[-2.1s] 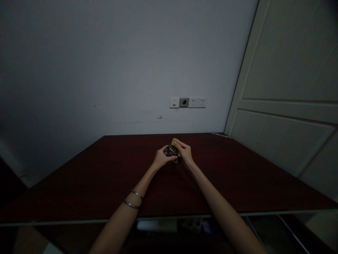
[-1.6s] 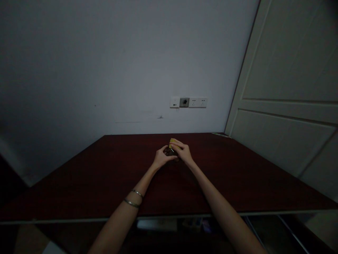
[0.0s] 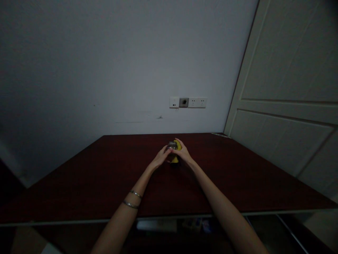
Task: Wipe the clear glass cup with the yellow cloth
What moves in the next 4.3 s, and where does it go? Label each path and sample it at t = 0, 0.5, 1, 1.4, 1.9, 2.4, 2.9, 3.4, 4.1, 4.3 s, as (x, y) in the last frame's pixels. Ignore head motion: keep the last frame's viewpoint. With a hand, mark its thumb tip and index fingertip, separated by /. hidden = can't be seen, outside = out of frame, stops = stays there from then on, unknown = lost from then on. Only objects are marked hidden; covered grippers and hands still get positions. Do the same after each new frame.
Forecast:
yellow cloth: (177, 150) (177, 153) (177, 152) (178, 152) (174, 149) (174, 146) (175, 145) (174, 146) (175, 147) (173, 144)
left hand: (171, 149)/(172, 146) (176, 156)/(173, 146) (177, 156)/(173, 145) (177, 157)/(171, 144) (175, 156)/(168, 143) (176, 160)/(170, 143) (178, 160)/(172, 145) (177, 157)/(170, 144) (176, 155)/(170, 144) (175, 155)/(171, 146)
right hand: (171, 150)/(175, 138) (171, 150)/(173, 140) (176, 142)/(174, 141) (176, 142)/(174, 140) (172, 145)/(171, 142) (171, 149)/(168, 147) (173, 146)/(170, 144) (174, 144)/(171, 140) (174, 143)/(172, 140) (173, 146)/(169, 144)

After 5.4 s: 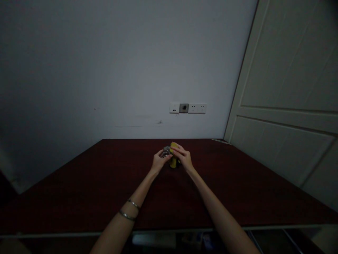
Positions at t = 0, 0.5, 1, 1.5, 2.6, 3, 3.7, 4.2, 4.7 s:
left hand: (172, 155)/(169, 150) (173, 157)/(170, 152) (173, 158)/(170, 153) (173, 157)/(170, 153) (174, 160)/(172, 153) (175, 161)/(171, 152) (176, 164)/(169, 149) stops
right hand: (174, 151)/(171, 148) (173, 151)/(171, 148) (173, 151)/(171, 148) (174, 149)/(171, 146) (172, 153)/(174, 145) (171, 154)/(172, 145) (174, 149)/(173, 144) (171, 153)/(169, 146) (169, 157)/(166, 150)

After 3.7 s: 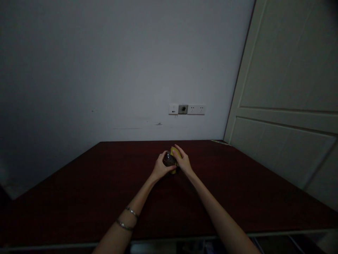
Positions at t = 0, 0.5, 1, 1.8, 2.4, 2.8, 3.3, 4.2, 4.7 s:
right hand: (173, 151)/(173, 146) (170, 155)/(169, 149) (169, 160)/(166, 153) (168, 160)/(166, 153) (168, 160)/(165, 156) (172, 154)/(170, 152) (173, 153)/(171, 151) (173, 152)/(171, 149) (171, 155)/(168, 153)

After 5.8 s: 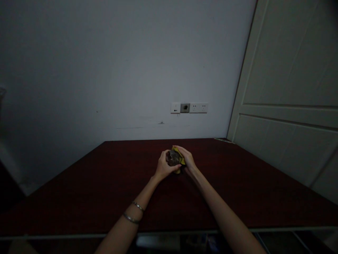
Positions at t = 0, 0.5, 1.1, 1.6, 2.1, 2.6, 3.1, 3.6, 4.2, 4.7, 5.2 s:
left hand: (180, 166)/(171, 152) (173, 154)/(172, 155) (176, 160)/(171, 152) (179, 164)/(172, 151) (176, 166)/(171, 149) (178, 167)/(172, 152) (180, 172)/(174, 155) unknown
right hand: (178, 149)/(175, 147) (171, 164)/(174, 145) (176, 154)/(176, 147) (176, 154)/(175, 147) (174, 156)/(170, 152) (173, 157)/(170, 155) (175, 152)/(173, 151) (174, 153)/(172, 151) (175, 154)/(172, 152) (178, 151)/(176, 149) (178, 151)/(176, 150)

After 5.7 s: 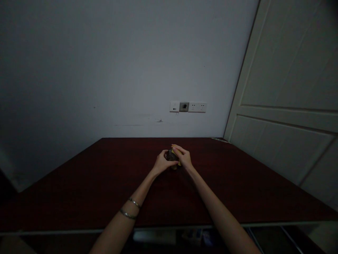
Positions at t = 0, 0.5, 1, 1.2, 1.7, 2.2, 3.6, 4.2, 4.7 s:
left hand: (176, 162)/(171, 152) (172, 161)/(170, 154) (175, 159)/(171, 153) (175, 160)/(171, 153) (173, 158)/(170, 152) (172, 153)/(171, 157) (177, 163)/(169, 148) stops
right hand: (174, 149)/(172, 147) (168, 156)/(165, 155) (172, 153)/(170, 151) (172, 153)/(170, 151) (175, 153)/(172, 143) (171, 163)/(171, 145) (179, 144)/(175, 140) (176, 147)/(174, 144) (174, 149)/(172, 145)

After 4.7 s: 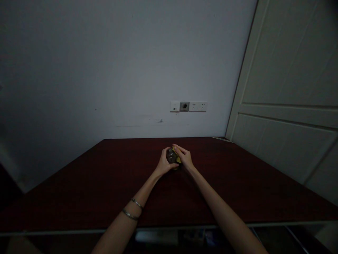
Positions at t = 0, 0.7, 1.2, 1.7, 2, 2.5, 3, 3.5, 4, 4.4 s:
yellow cloth: (178, 157) (178, 154) (178, 156) (176, 152) (176, 157) (177, 158) (177, 158) (173, 152) (177, 157) (175, 155)
left hand: (178, 165)/(171, 148) (177, 168)/(172, 150) (178, 167)/(173, 150) (175, 162)/(171, 150) (177, 162)/(172, 150) (178, 158)/(174, 152) (179, 160)/(173, 151) (174, 160)/(168, 151) (174, 155)/(172, 151) (169, 150)/(172, 154)
right hand: (175, 149)/(173, 145) (173, 151)/(171, 148) (173, 150)/(171, 148) (172, 152)/(169, 149) (174, 149)/(172, 146) (175, 149)/(172, 147) (175, 150)/(172, 147) (170, 155)/(167, 153) (177, 148)/(173, 144) (168, 163)/(172, 143)

